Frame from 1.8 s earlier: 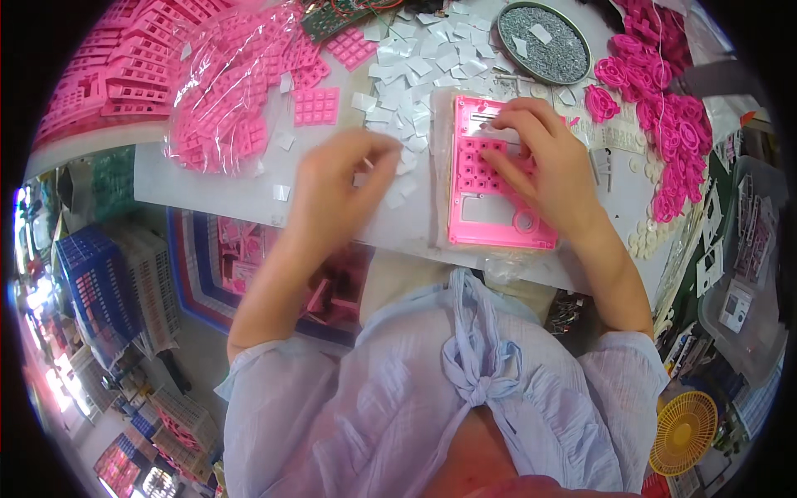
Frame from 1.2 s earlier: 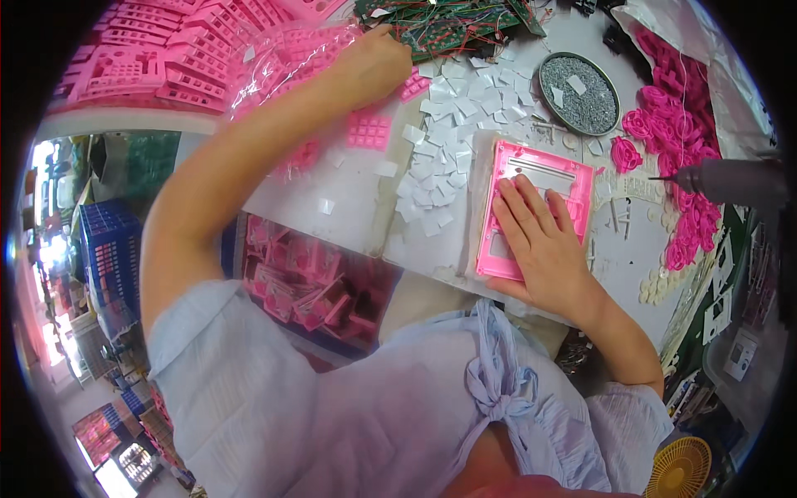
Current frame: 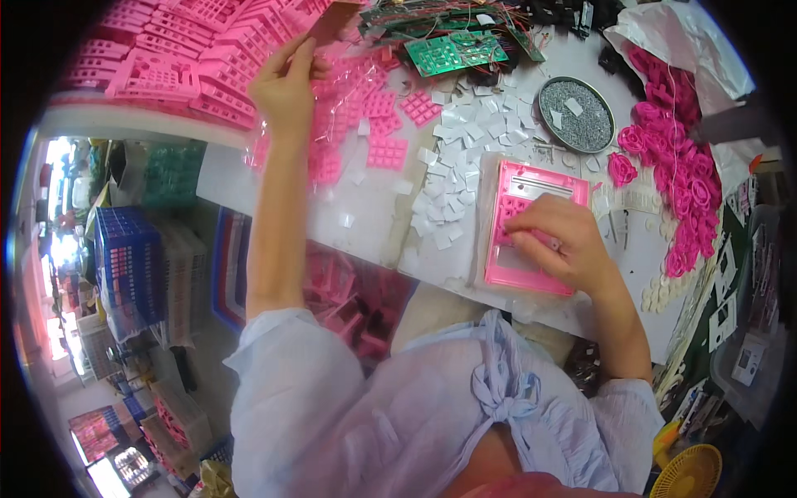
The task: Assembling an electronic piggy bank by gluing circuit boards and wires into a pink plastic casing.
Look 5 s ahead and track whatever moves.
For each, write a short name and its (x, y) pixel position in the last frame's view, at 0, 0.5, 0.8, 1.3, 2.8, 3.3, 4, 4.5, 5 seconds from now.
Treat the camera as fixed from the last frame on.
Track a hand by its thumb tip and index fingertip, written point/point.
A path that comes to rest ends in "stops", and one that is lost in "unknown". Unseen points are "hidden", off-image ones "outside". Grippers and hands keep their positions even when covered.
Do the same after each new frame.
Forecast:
green and brown circuit board with wires: (334, 21) (425, 150) (484, 209) (447, 196) (471, 203) (467, 201) (474, 201) (470, 211) (514, 265)
left hand: (312, 45)/(308, 33) (365, 152)/(391, 141) (412, 249)/(406, 226) (432, 203)/(432, 167) (474, 216)/(477, 195) (468, 210)/(471, 188) (474, 212)/(486, 189) (473, 222)/(482, 194) (511, 268)/(526, 255)
right hand: (516, 250)/(516, 237) (522, 214)/(497, 199) (509, 207)/(500, 179) (560, 258)/(550, 243) (579, 235)/(574, 226) (570, 243)/(567, 243) (603, 222)/(615, 215) (582, 225)/(586, 255) (524, 236)/(517, 256)

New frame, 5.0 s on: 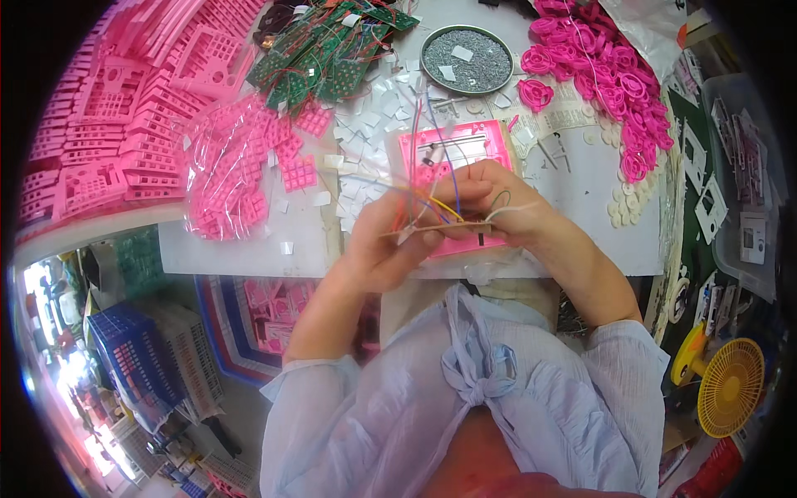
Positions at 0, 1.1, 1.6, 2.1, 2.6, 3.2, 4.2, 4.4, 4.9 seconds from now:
green and brown circuit board with wires: (436, 228) (465, 243) (447, 185) (443, 183) (440, 178) (440, 189) (448, 183) stops
gray electric screwdriver: outside outside outside outside outside outside (612, 33) (518, 66) (445, 132)
left hand: (431, 231)/(441, 213) (456, 283)/(461, 258) (419, 292)/(415, 238) (452, 259)/(441, 208) (449, 254)/(442, 211) (490, 52)/(478, 51) (449, 213)/(438, 207) (446, 214)/(438, 210) (441, 213)/(442, 208)
right hand: (437, 195)/(439, 217) (483, 237)/(458, 218) (443, 168)/(432, 154) (471, 143)/(460, 103) (465, 224)/(449, 180) (464, 229)/(448, 185) (669, 43)/(660, 18) (509, 75)/(473, 17) (476, 163)/(451, 114)

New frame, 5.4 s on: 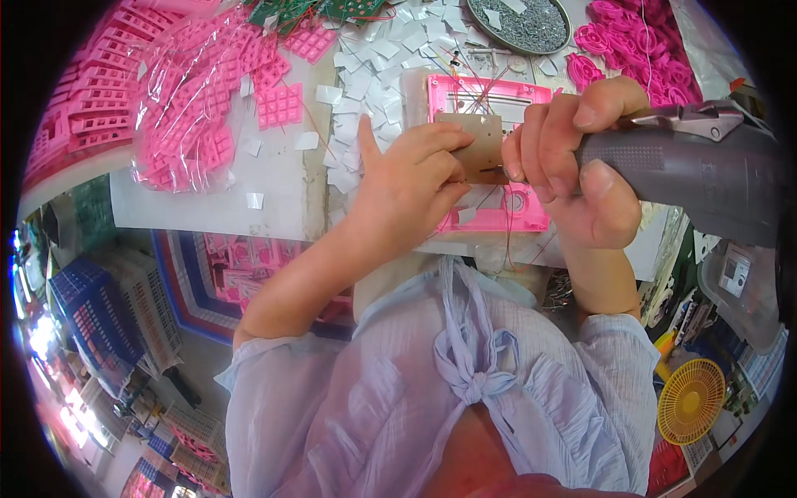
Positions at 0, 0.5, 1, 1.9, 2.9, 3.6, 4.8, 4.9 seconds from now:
gray electric screwdriver: (679, 168) (680, 210) (692, 238) (688, 182) (655, 125) (701, 215) (627, 193) (668, 185)
left hand: (458, 188)/(454, 182) (466, 191)/(469, 183) (478, 194)/(477, 189) (468, 179)/(464, 173) (465, 185)/(462, 181) (495, 175)/(498, 167) (465, 118)/(464, 109) (457, 161)/(457, 156)
right hand: (600, 175)/(590, 108) (627, 221)/(622, 150) (654, 258)/(652, 182) (622, 176)/(620, 125) (543, 114)/(552, 93) (648, 221)/(635, 149) (494, 200)/(507, 164) (555, 200)/(546, 145)

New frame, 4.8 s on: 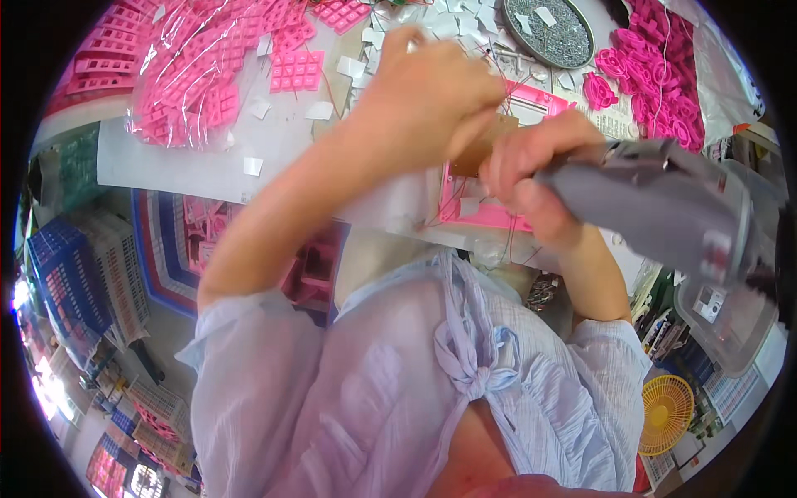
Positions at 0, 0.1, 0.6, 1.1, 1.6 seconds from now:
gray electric screwdriver: (635, 205) (673, 205) (668, 145) (632, 90) (721, 96)
left hand: (488, 112)/(488, 104) (472, 153)/(473, 148) (449, 151)/(448, 132) (445, 207)/(462, 197) (456, 210)/(472, 196)
right hand: (524, 191)/(537, 160) (590, 198)/(585, 149) (563, 119)/(566, 95) (496, 96)/(515, 76) (533, 198)/(524, 171)

